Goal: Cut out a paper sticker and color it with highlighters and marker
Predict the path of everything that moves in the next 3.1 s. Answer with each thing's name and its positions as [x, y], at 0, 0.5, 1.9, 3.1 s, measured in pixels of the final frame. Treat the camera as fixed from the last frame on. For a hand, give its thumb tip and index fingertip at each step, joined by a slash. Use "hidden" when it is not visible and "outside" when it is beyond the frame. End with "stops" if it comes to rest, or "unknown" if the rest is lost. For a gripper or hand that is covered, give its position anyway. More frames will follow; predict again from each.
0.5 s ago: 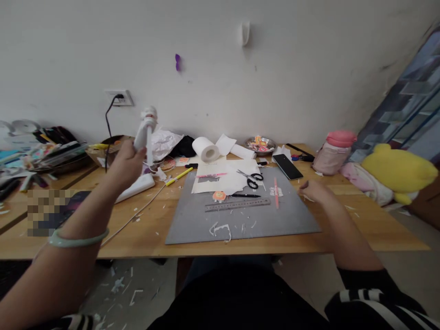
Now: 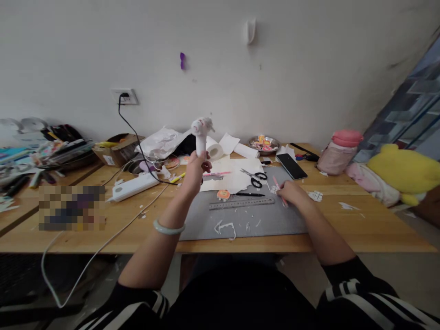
white hot glue gun: [201, 133] [218, 167] [205, 160] [255, 163]
left hand: [203, 153]/[208, 156] [222, 178]/[222, 182] [212, 175]/[212, 177] [201, 186]/[196, 182]
right hand: [275, 189]/[279, 190] [282, 183]/[285, 183] [222, 196]/[223, 194] [246, 164]/[244, 165]

